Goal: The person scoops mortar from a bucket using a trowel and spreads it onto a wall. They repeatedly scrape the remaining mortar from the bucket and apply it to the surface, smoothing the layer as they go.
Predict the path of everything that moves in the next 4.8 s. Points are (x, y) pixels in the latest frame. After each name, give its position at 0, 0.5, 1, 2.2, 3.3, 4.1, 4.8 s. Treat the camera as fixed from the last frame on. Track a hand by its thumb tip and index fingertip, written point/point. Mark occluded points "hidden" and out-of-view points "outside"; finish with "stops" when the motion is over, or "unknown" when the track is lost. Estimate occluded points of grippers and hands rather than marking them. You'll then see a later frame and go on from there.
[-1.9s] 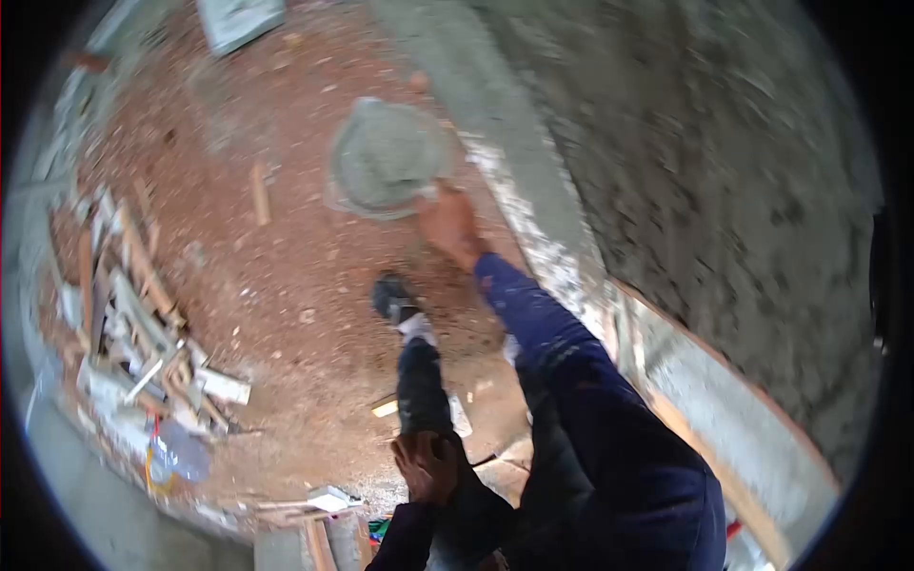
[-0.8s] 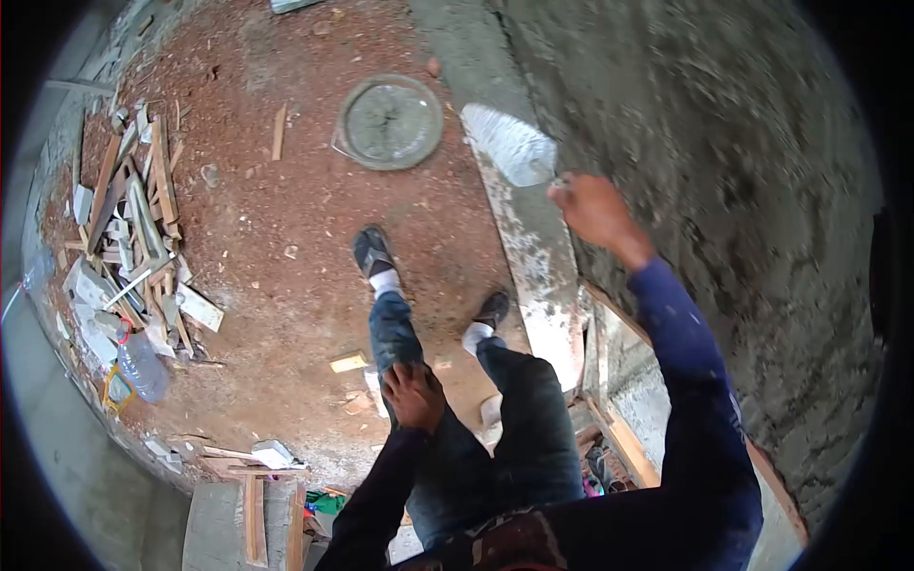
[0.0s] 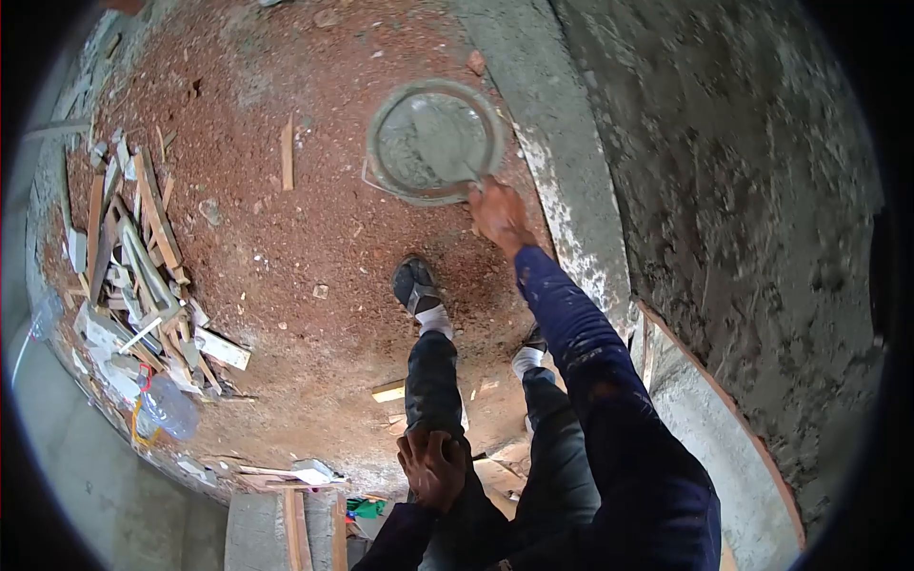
steel trowel with wooden handle: (457, 154) (407, 371) (797, 241) (396, 134) (460, 143) (335, 208) (567, 107)
left hand: (453, 447)/(445, 440) (496, 444)/(491, 439) (506, 441)/(498, 437) (479, 432)/(470, 423) (460, 439)/(453, 436) (459, 436)/(452, 436) (471, 427)/(463, 425)
right hand: (472, 190)/(480, 177) (467, 394)/(455, 377) (795, 289)/(780, 296) (426, 187)/(440, 177) (474, 163)/(479, 163) (390, 246)/(405, 244) (614, 153)/(619, 159)

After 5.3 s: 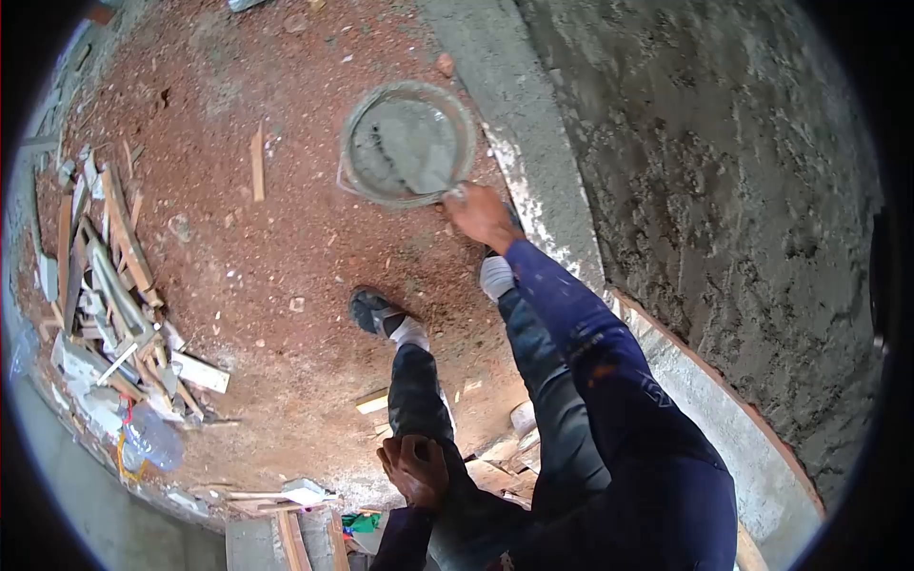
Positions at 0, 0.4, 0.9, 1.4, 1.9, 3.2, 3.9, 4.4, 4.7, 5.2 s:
steel trowel with wooden handle: (428, 167) (420, 147) (580, 118) (496, 124) (466, 121) (326, 444) (685, 400) (604, 401) (574, 405) (491, 467)
round mortar bucket: (408, 143) (408, 143) (408, 143) (408, 143) (419, 143) (311, 357) (492, 427) (580, 387) (558, 409) (439, 430)
left hand: (428, 445)/(422, 446) (437, 442)/(429, 441) (462, 421)/(455, 424) (404, 261)/(390, 254) (393, 181)/(376, 165) (305, 419)/(308, 408) (472, 476)/(463, 465) (540, 440)/(540, 420) (520, 459)/(515, 438) (424, 474)/(407, 460)
right hand: (450, 198)/(458, 194) (438, 182)/(452, 178) (597, 149)/(585, 148) (538, 146)/(544, 145) (504, 137)/(507, 128) (393, 472)/(390, 451) (715, 413)/(716, 398) (621, 422)/(623, 404) (598, 432)/(604, 419) (519, 482)/(520, 460)

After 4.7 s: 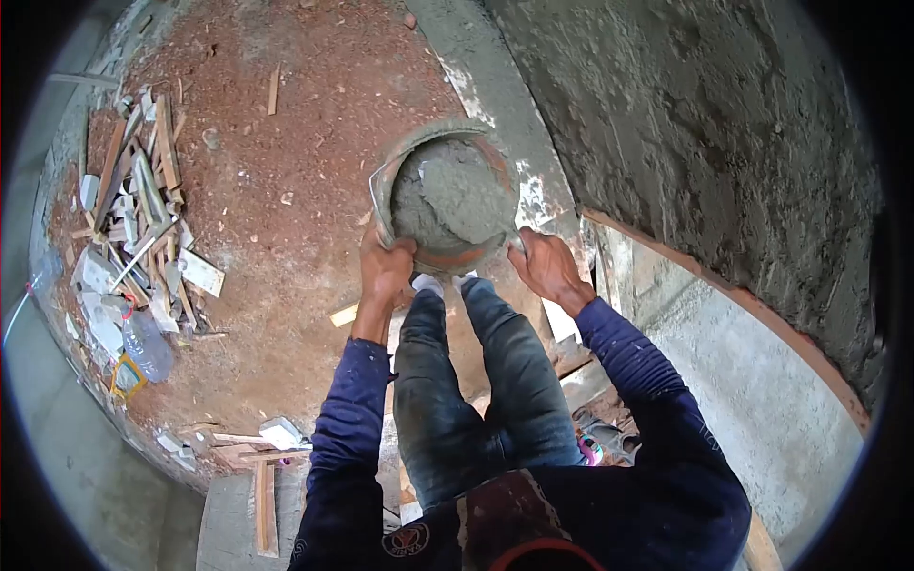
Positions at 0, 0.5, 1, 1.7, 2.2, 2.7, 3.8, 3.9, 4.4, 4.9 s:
steel trowel with wooden handle: (477, 208) (375, 238) (631, 118) (532, 278) (467, 279) (565, 164) (531, 380) (518, 384) (465, 374) (578, 206)
round mortar bucket: (448, 194) (355, 238) (377, 328) (519, 250) (433, 251) (379, 329) (492, 354) (476, 354) (422, 353) (403, 371)
left hand: (408, 240)/(404, 215) (338, 288)/(327, 272) (374, 370)/(363, 364) (486, 310)/(477, 265) (404, 316)/(392, 291) (374, 373)/(358, 365) (458, 420)/(449, 385) (443, 422)/(430, 390) (407, 418)/(389, 402) (401, 414)/(384, 404)
right hand: (512, 248)/(523, 242) (408, 271)/(415, 252) (642, 145)/(642, 157) (553, 313)/(561, 299) (509, 320)/(518, 304) (569, 192)/(566, 196) (561, 410)/(572, 392) (558, 417)/(572, 402) (509, 401)/(519, 381) (585, 232)/(578, 232)

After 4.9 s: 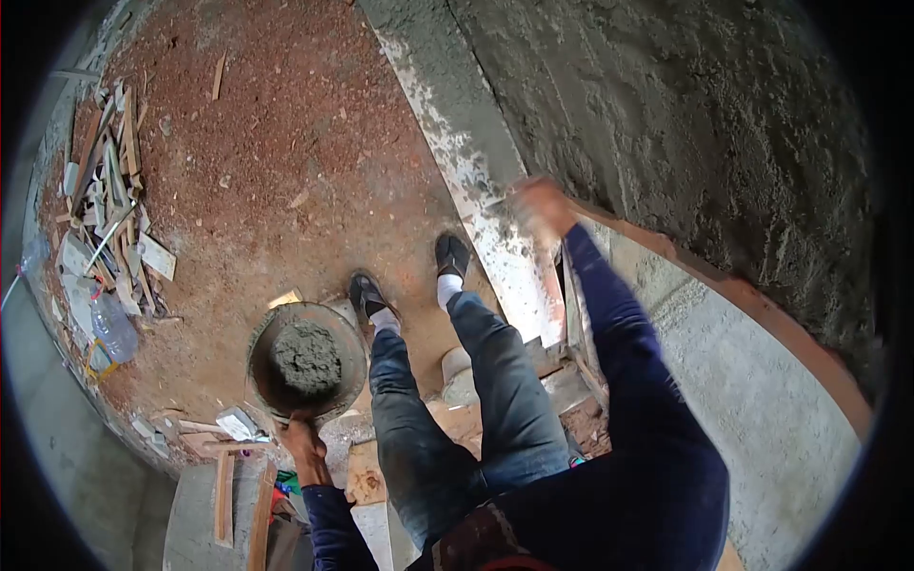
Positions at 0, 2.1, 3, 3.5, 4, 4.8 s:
steel trowel with wooden handle: (503, 168) (538, 186) (416, 435) (329, 422) (776, 294) (420, 457)
round mortar bucket: (307, 361) (335, 371) (389, 430) (309, 381) (340, 396) (379, 475)
left hand: (301, 408)/(287, 396) (325, 412)/(316, 400) (346, 461)/(324, 420) (295, 432)/(283, 414) (325, 444)/(315, 431) (337, 500)/(321, 467)
right hand: (512, 200)/(505, 201) (542, 233)/(535, 227) (452, 467)/(466, 445) (373, 450)/(380, 427) (749, 340)/(727, 330) (460, 501)/(481, 479)

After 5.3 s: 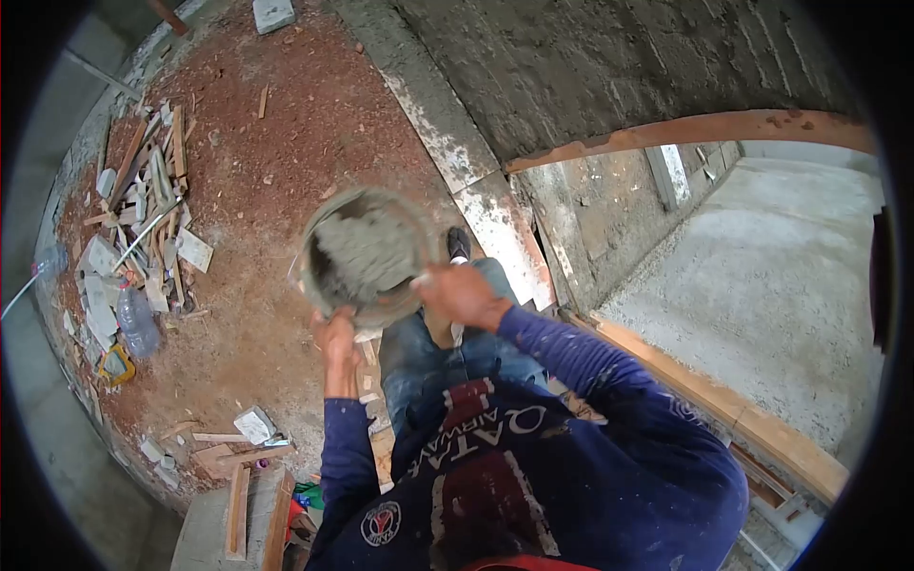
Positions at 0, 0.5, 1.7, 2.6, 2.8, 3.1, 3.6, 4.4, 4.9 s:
steel trowel with wooden handle: (383, 258) (513, 124) (408, 247) (643, 100) (645, 63) (510, 164) (395, 242) (587, 99) (420, 149)
round mortar bucket: (368, 258) (338, 323) (383, 243) (364, 312) (409, 274) (443, 203) (380, 215) (295, 369) (334, 242)
left hand: (349, 307)/(334, 288) (331, 360)/(315, 352) (357, 287)/(346, 260) (356, 362)/(345, 356) (391, 318)/(377, 310) (413, 238)/(394, 207) (342, 261)/(330, 230) (256, 402)/(241, 396) (299, 260)/(281, 237)
right hand: (417, 284)/(429, 276) (517, 156)/(514, 155) (444, 284)/(457, 271) (654, 114)/(647, 129) (688, 107)/(684, 118) (548, 179)/(551, 173) (433, 267)/(443, 256) (601, 122)/(591, 130) (498, 173)/(500, 156)

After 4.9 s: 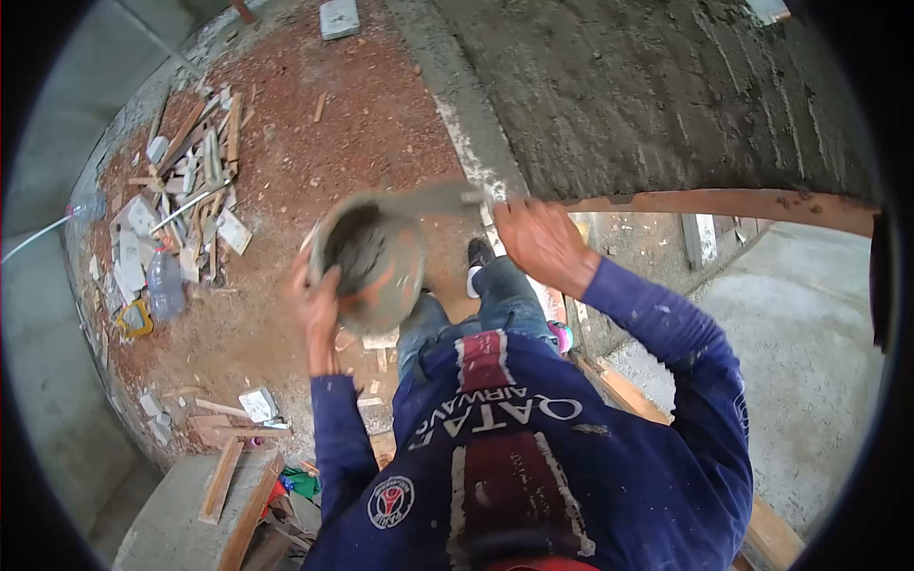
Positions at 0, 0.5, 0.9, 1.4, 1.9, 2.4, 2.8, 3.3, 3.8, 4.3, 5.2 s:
steel trowel with wooden handle: (450, 200) (378, 251) (382, 234) (454, 183) (541, 151) (421, 174) (374, 217) (399, 212) (547, 114) (471, 234) (381, 156)
round mortar bucket: (367, 263) (370, 212) (355, 217) (320, 318) (384, 232) (385, 178) (360, 186) (371, 202) (327, 292) (398, 201) (340, 158)
left hand: (335, 273)/(322, 250) (339, 199)/(344, 175) (313, 229)/(302, 202) (287, 344)/(275, 339) (348, 245)/(337, 226) (352, 165)/(350, 154) (316, 204)/(318, 179) (328, 232)/(313, 203) (295, 328)/(278, 314) (359, 214)/(346, 197) (272, 159)/(263, 116)
right hand: (512, 231)/(516, 215) (410, 279)/(422, 269) (416, 271)/(429, 256) (492, 210)/(487, 209) (594, 205)/(600, 201) (452, 218)/(461, 207) (408, 274)/(422, 260) (438, 249)/(446, 236) (560, 150)/(555, 151) (522, 261)/(517, 266) (430, 227)/(430, 202)

